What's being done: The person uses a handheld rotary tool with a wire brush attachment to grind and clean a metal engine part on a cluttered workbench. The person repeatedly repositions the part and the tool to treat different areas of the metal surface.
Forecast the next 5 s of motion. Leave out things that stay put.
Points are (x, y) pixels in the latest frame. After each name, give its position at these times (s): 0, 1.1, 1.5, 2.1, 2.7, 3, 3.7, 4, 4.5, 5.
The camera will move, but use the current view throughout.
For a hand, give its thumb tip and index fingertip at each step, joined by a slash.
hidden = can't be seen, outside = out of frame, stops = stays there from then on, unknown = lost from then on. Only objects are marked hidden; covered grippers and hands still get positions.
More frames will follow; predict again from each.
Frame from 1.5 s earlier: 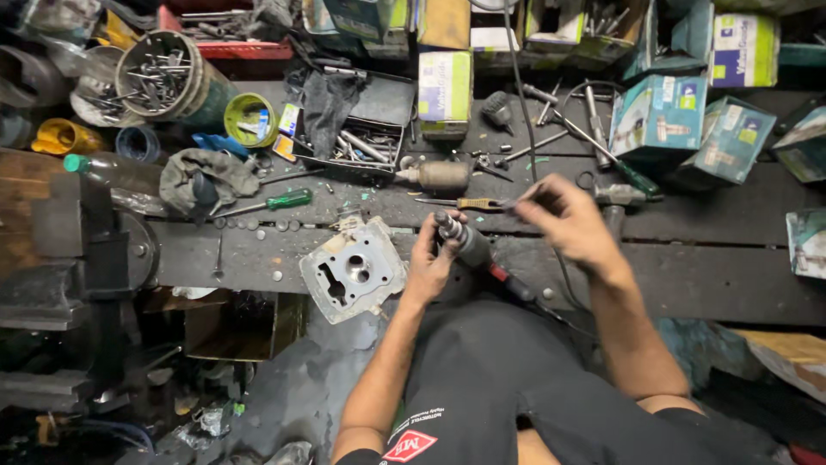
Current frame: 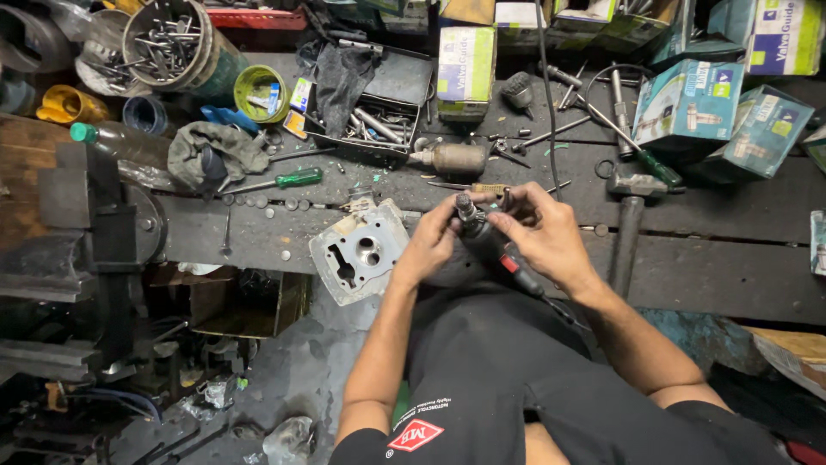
grey electric drill: (485, 240) (479, 237) (477, 229) (462, 242) (467, 250) (464, 245) (467, 258) (467, 255) (461, 258) (470, 265)
small metal chuck key: (496, 207) (492, 220) hidden hidden (485, 235) (486, 236) (489, 236) (490, 237) hidden hidden
left hand: (460, 225)/(476, 190) (503, 229)/(467, 189) (499, 235)/(456, 182) (493, 238)/(447, 187) (492, 249)/(454, 203) (499, 247)/(450, 196) (500, 257)/(442, 198) (496, 251)/(437, 196) (494, 254)/(437, 199) (500, 266)/(441, 209)
right hand: (492, 219)/(501, 205) (529, 192)/(530, 154) (478, 150)/(475, 120) (457, 168)/(454, 151) (486, 172)/(480, 152) (466, 163)/(455, 152) (458, 195)/(449, 182) (502, 196)/(476, 172) (458, 196)/(442, 172) (467, 212)/(456, 191)

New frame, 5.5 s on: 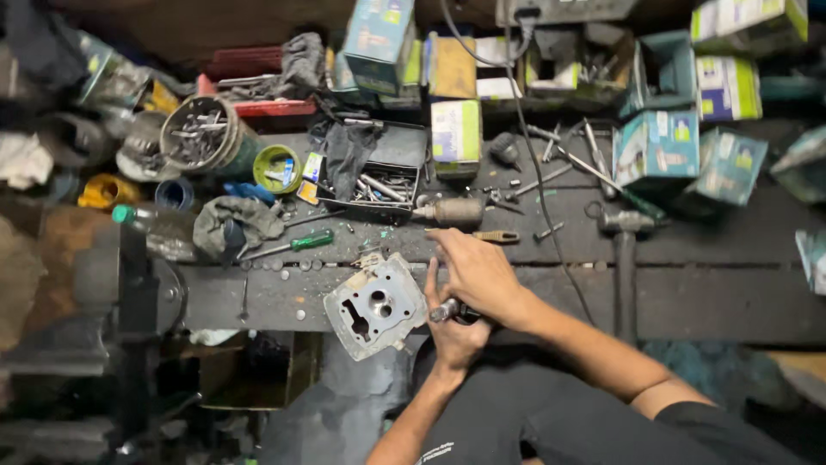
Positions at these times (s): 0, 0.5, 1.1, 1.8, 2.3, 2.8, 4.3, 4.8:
grey electric drill: (462, 311) (465, 300) (454, 306) (465, 306) (475, 296) (498, 296) (689, 299) (561, 309)
silver engine cylinder head: (376, 306) (376, 306) (376, 306) (376, 306) (376, 306) (376, 306) (377, 314) (421, 306)
left hand: (492, 310)/(439, 267) (472, 313)/(450, 272) (463, 322)/(455, 285) (466, 319)/(459, 286) (482, 284)/(479, 275) (526, 251)/(523, 244) (332, 293)/(334, 280) (396, 322)/(384, 314)
right hand: (441, 255)/(437, 237) (467, 293)/(476, 287) (455, 298)/(476, 294) (564, 182)/(582, 190) (527, 272)/(534, 262) (523, 366)/(531, 338) (744, 377)/(700, 327) (612, 359)/(594, 320)

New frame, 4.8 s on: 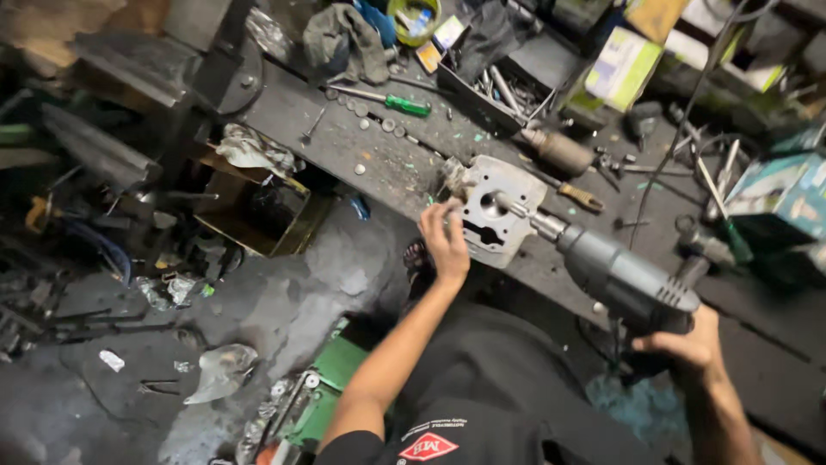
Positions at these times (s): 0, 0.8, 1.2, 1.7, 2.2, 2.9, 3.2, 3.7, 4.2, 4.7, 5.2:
grey electric drill: (619, 278) (602, 180) (479, 154) (439, 272) (574, 338) (547, 276) (514, 267) (499, 296) (546, 297) (561, 166) (415, 239)
silver engine cylinder head: (492, 211) (491, 214) (492, 219) (497, 207) (482, 213) (484, 212) (490, 213) (486, 209) (488, 213) (483, 217) (496, 189)
hammer with dark handle: (687, 274) (676, 282) (619, 236) (633, 225) stops
left hand: (454, 214)/(447, 201) (461, 261)/(452, 207) (459, 268)/(453, 208) (455, 245)/(452, 203) (472, 269)/(443, 213) (438, 211)/(444, 170) (440, 213)/(446, 174) (438, 210)/(440, 170) (438, 212)/(443, 169) (435, 211)/(437, 172) (437, 211)/(441, 179)
right hand: (646, 338)/(643, 302) (652, 195)/(649, 183) (526, 167)/(524, 142) (439, 333)/(452, 256) (555, 387)/(575, 359) (549, 326)/(578, 278) (524, 319)/(549, 255) (478, 348)/(527, 309) (544, 351)/(568, 316) (611, 189)/(605, 166) (447, 254)/(462, 236)

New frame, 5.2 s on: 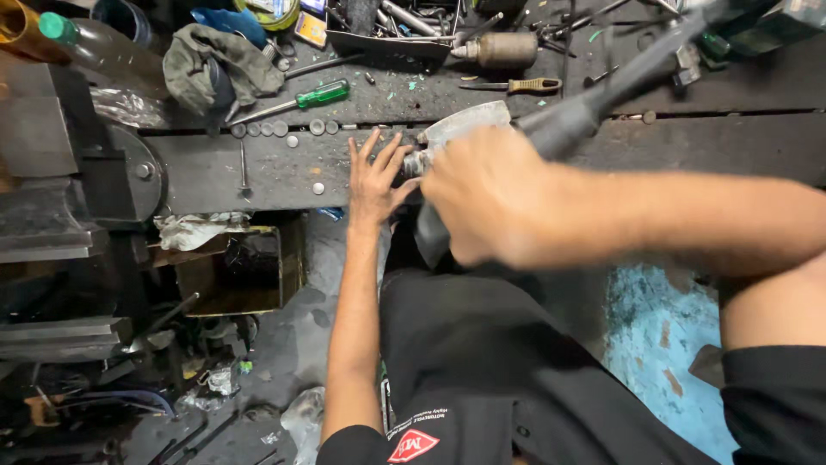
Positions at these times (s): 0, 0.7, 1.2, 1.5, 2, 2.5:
grey electric drill: (436, 230) (580, 167) (459, 73) (482, 60) (517, 222) (510, 255)
silver engine cylinder head: (467, 129) (476, 161) (471, 162) (484, 186) (474, 160) (468, 155)
left hand: (421, 182)/(409, 148) (422, 185)/(407, 147) (417, 182)/(405, 145) (410, 183)/(410, 147) (420, 183)/(409, 144) (425, 194)/(401, 166)
right hand: (476, 228)/(481, 201) (620, 216)/(598, 170) (522, 67)/(520, 50) (419, 186)/(422, 149) (574, 267)/(541, 190) (535, 312)/(538, 233)

